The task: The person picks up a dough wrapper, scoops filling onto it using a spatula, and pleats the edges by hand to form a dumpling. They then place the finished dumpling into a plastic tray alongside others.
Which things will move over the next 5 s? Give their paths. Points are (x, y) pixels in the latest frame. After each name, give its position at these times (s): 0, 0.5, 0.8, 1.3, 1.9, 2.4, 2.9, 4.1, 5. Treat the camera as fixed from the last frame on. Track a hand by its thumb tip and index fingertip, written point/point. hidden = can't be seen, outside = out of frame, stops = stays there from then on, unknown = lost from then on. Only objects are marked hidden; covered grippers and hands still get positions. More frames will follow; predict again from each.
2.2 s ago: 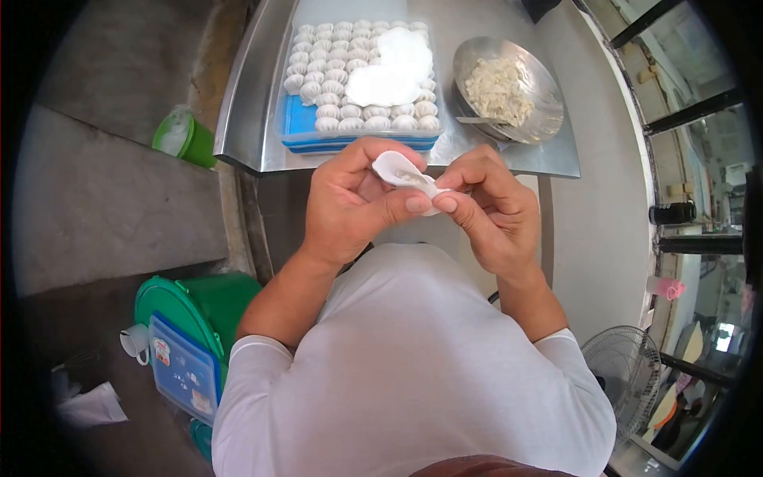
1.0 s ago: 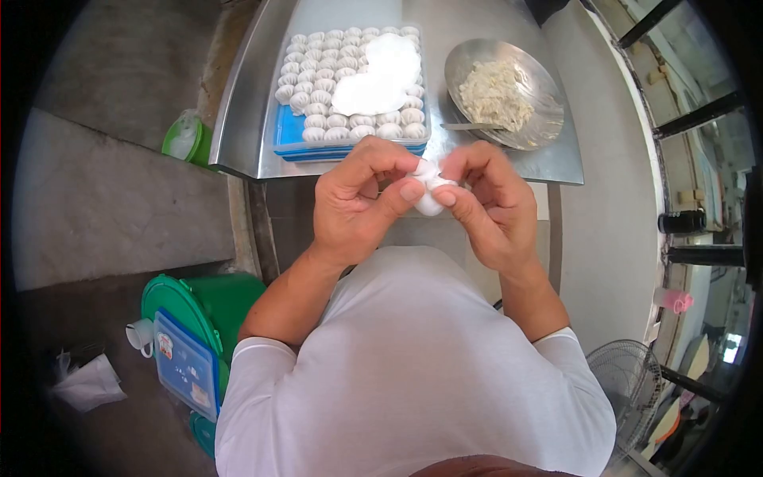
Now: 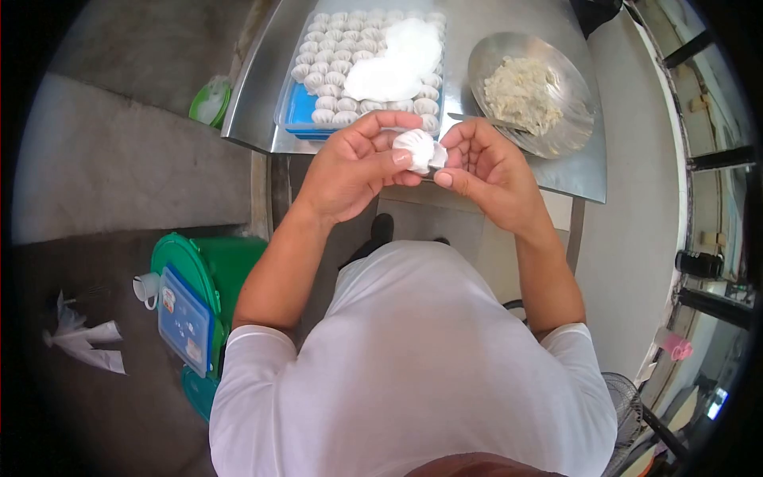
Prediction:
white pleated dumpling: (416, 150) (364, 118) (324, 102) (299, 86) (247, 69) (295, 83) stops
left hand: (406, 145)/(420, 120) (354, 129)/(364, 94) (309, 108)/(319, 80) (286, 88)/(289, 65) (247, 72)/(244, 56) (288, 86)/(294, 70) (290, 88)/(291, 58) (354, 67)/(366, 54) (358, 74)/(370, 60)
right hand: (442, 164)/(447, 154) (370, 97)/(378, 124) (331, 77)/(332, 102) (307, 65)/(317, 82) (306, 47)/(324, 37) (315, 75)/(316, 43) (312, 63)/(323, 38) (369, 39)/(383, 39) (370, 74)/(385, 69)

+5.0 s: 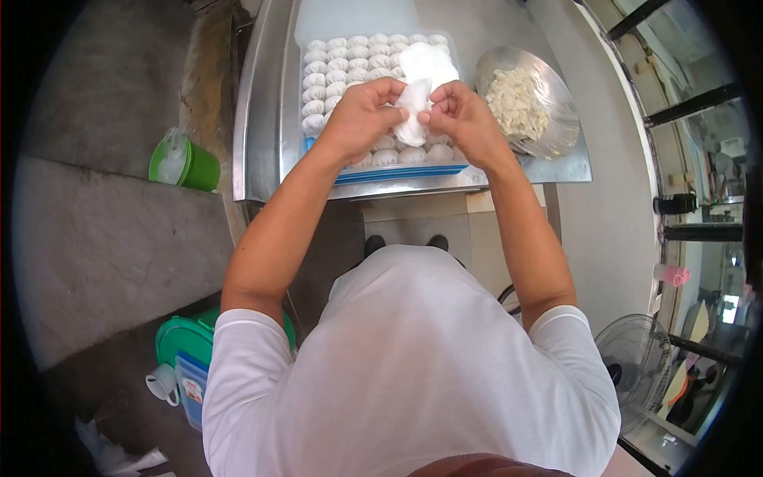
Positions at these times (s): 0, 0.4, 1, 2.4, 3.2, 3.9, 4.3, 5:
dough wrapper made into a dumpling: (416, 113) (429, 110) (568, 154) (557, 180) (552, 174) (557, 172) stops
metal spatula: hidden hidden (526, 136) (531, 133) (522, 134) (552, 168) (536, 150) (551, 174)
left hand: (407, 111)/(414, 95) (407, 104)/(414, 86) (514, 137)/(518, 126) (513, 133)/(515, 126) (512, 131)/(511, 129) (535, 167)/(545, 162) (526, 147)/(530, 143) (537, 186)/(551, 173)
right hand: (422, 110)/(430, 104) (447, 102)/(438, 99) (586, 148)/(572, 138) (570, 168)/(556, 166) (567, 163)/(551, 160) (571, 157)/(555, 152) (573, 161)/(557, 155) (578, 162)/(561, 154)

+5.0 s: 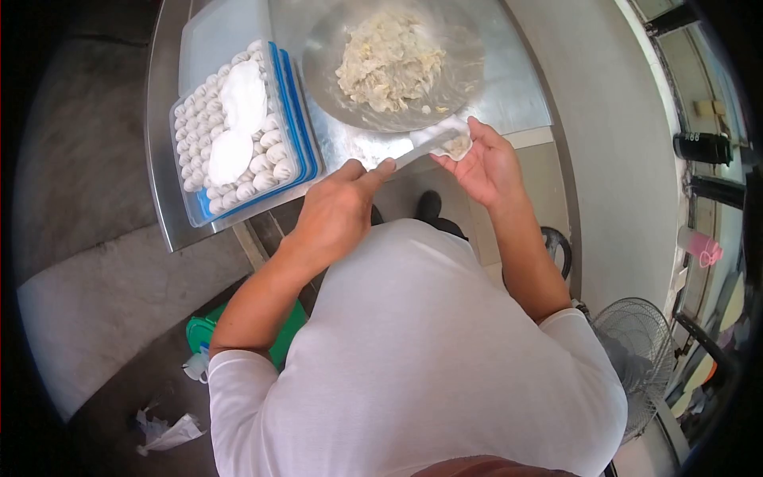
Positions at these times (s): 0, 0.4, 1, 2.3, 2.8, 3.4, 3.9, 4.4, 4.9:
dough wrapper made into a dumpling: (448, 140) (445, 147) (455, 143) (450, 145) (372, 152) (215, 285) (189, 316) (182, 331) (193, 337)
metal spatula: (417, 151) (416, 158) (368, 130) (366, 114) (343, 118) stops
left hand: (363, 189)/(389, 162) (357, 176)/(386, 158) (333, 159)/(354, 140) (327, 141)/(343, 123) (337, 139)/(352, 132) (228, 301)/(213, 262) (199, 326)/(182, 307) (196, 349)/(177, 326) (211, 355)/(192, 337)
right hand: (474, 116)/(448, 110) (479, 115)/(443, 117) (481, 120)/(456, 117) (469, 124)/(449, 119) (385, 180)/(377, 136) (232, 298)/(218, 254) (200, 322)/(191, 309) (195, 337)/(188, 332) (205, 343)/(195, 342)

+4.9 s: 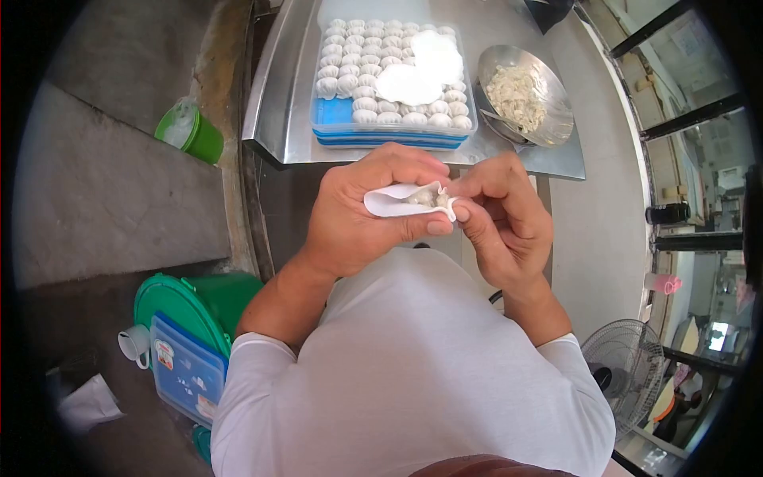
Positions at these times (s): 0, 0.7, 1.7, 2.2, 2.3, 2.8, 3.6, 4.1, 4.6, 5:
dough wrapper made into a dumpling: (411, 199) (437, 187) (468, 189) (484, 181) (494, 183) (492, 172) (371, 121) (289, 108) (323, 89) (351, 98)
left hand: (446, 232)/(442, 188) (456, 216)/(451, 169) (475, 201)/(473, 172) (492, 173)/(491, 157) (500, 174)/(499, 158) (502, 159)/(501, 149) (366, 117)/(365, 95) (283, 108)/(277, 91) (315, 89)/(313, 70) (340, 98)/(347, 84)
right hand: (455, 206)/(458, 192) (466, 202)/(475, 189) (481, 197)/(491, 184) (496, 182)/(503, 172) (504, 182)/(511, 169) (515, 173)/(517, 155) (380, 102)/(387, 118) (324, 92)/(323, 43) unknown

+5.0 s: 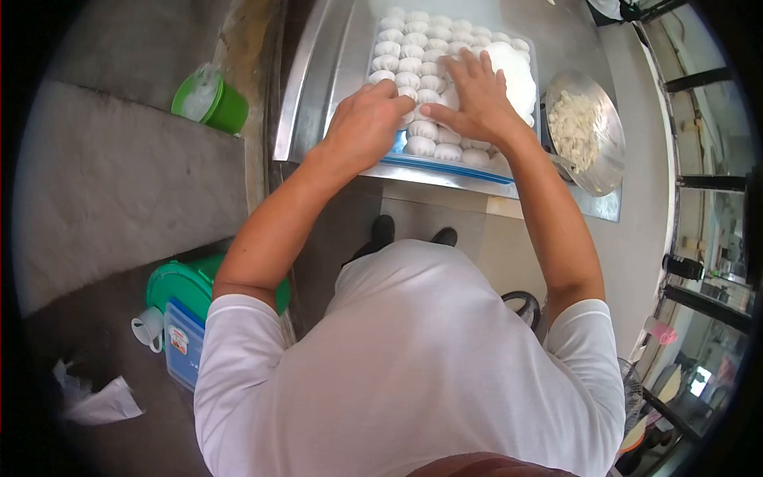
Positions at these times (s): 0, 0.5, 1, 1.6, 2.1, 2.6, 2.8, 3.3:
stack of dough wrappers: (469, 110) (465, 108) (469, 108) (489, 131) (502, 136) (485, 115) (475, 116) (475, 116)
round white dough wrapper: hidden hidden hidden (502, 133) (516, 140) (547, 157) (577, 171) (598, 218)
metal spatula: (558, 160) (558, 160) (558, 160) (558, 160) (558, 160) (567, 166) (570, 168) (577, 174)
left hand: (396, 118)/(406, 103) (410, 109)/(414, 85) (468, 93)/(467, 95) (491, 123)/(501, 114) (498, 125)/(511, 115) (470, 93)/(476, 84) (492, 86)/(484, 64) (562, 162)/(569, 156)
right hand: (425, 107)/(446, 56) (473, 135)/(479, 118) (486, 135)/(495, 126) (505, 136)/(515, 130) (529, 142)/(532, 133) (574, 162)/(563, 139) (602, 178)/(588, 155) (615, 219)/(607, 205)

